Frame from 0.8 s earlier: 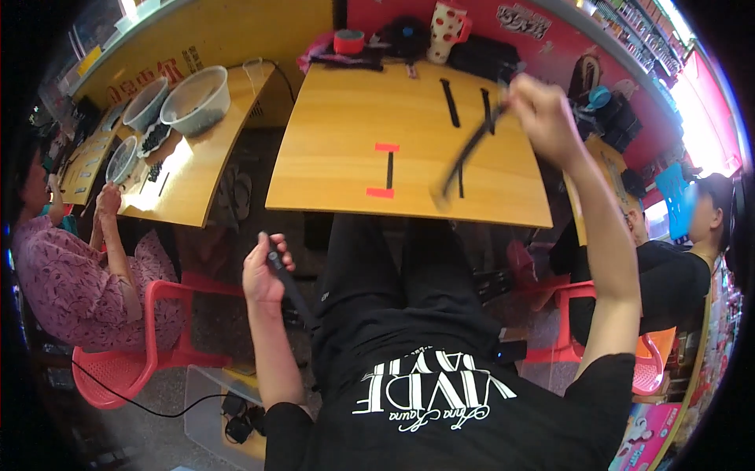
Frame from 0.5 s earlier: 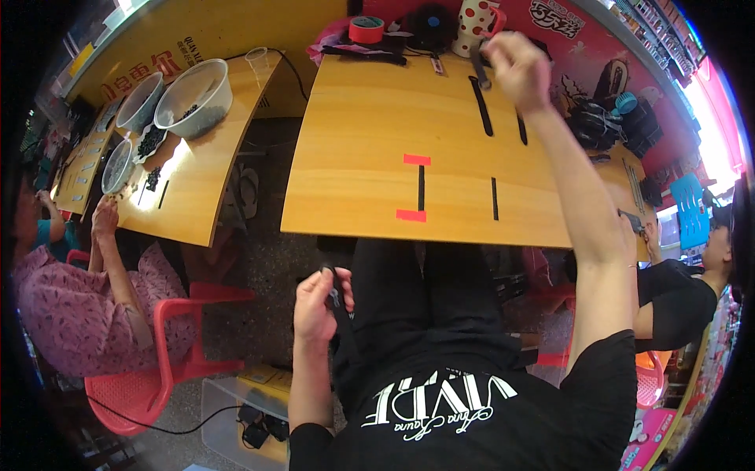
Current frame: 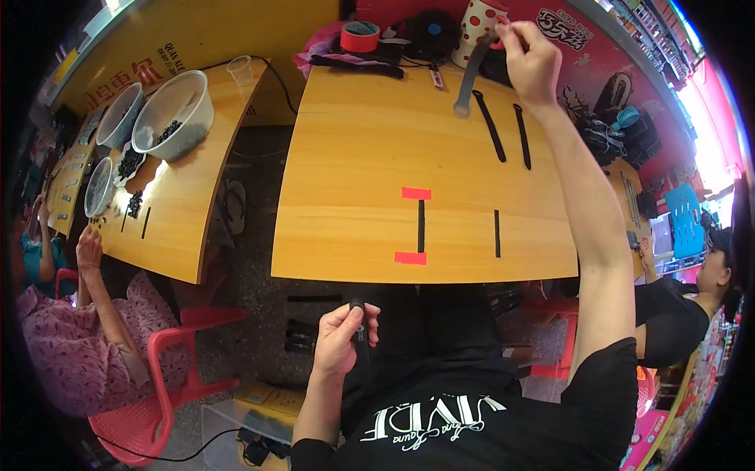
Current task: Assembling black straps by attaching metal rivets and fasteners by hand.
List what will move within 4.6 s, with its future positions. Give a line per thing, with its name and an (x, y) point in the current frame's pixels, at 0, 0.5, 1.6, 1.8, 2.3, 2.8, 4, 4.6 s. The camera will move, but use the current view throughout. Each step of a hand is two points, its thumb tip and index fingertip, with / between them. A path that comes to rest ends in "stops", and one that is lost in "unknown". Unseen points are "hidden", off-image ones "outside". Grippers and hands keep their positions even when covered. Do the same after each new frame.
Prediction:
black hook-and-loop strap: (471, 73) (462, 82) (463, 139) (462, 149) (459, 126) stops
black strap with white logo: (361, 344) (367, 343) (406, 339) (409, 341) (397, 345) (441, 278) (548, 253) (546, 254)
red tape roll: (360, 37) (360, 37) (360, 37) (360, 37) (360, 37) (360, 37) (348, 40) (355, 68)
small thin metal tool: hidden (481, 52) (463, 166) (459, 186) (463, 166) (457, 287) (560, 251) (559, 253)
left hand: (358, 310)/(376, 312) (367, 310)/(382, 311) (417, 315)/(429, 317) (421, 317)/(431, 320) (409, 315)/(419, 314) (420, 238)/(440, 225) (347, 53)/(333, 47) (374, 33)/(367, 26)
right hand: (501, 30)/(506, 32) (482, 57)/(488, 59) (475, 177)/(482, 180) (467, 191)/(477, 193) (468, 177)/(470, 172) (445, 309)/(450, 259) (552, 259)/(553, 244) (550, 262)/(552, 246)

